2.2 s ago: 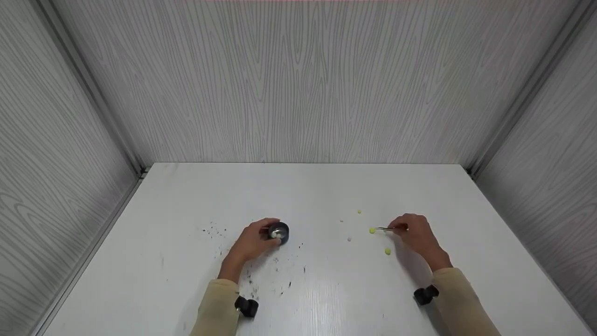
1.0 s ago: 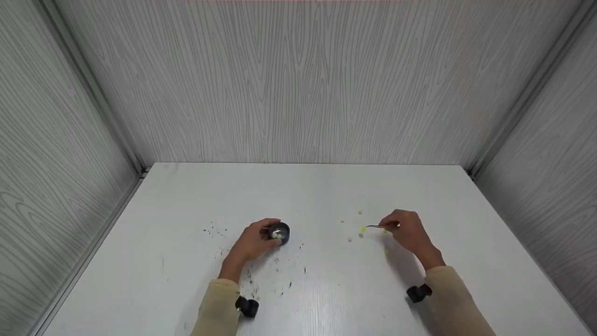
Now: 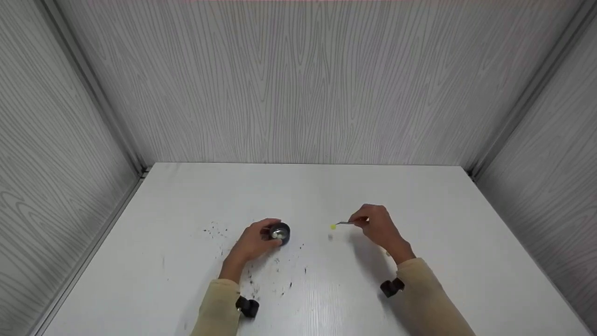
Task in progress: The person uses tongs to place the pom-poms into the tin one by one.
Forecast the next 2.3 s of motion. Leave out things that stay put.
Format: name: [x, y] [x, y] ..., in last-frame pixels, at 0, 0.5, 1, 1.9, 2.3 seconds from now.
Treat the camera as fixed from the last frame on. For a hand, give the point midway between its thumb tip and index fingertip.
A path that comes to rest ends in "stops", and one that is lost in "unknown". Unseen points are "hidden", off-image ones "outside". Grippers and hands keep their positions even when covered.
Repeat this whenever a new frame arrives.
metal tweezers: [350, 222] [332, 219] [316, 221] [301, 223] hidden
large yellow pom-pom: [333, 227] [315, 224] [299, 227] [284, 228] hidden
right hand: [348, 218] [330, 215] [315, 216] [299, 217] unknown

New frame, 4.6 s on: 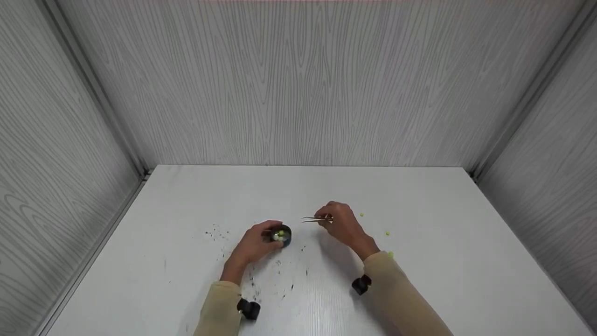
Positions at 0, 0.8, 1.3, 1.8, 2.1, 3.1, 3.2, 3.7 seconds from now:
metal tweezers: [317, 219] [369, 223] [396, 230] [408, 240] [409, 244] [412, 249] [412, 249] [405, 242]
right hand: [313, 216] [364, 219] [389, 228] [400, 237] [401, 242] [403, 247] [403, 247] [397, 240]

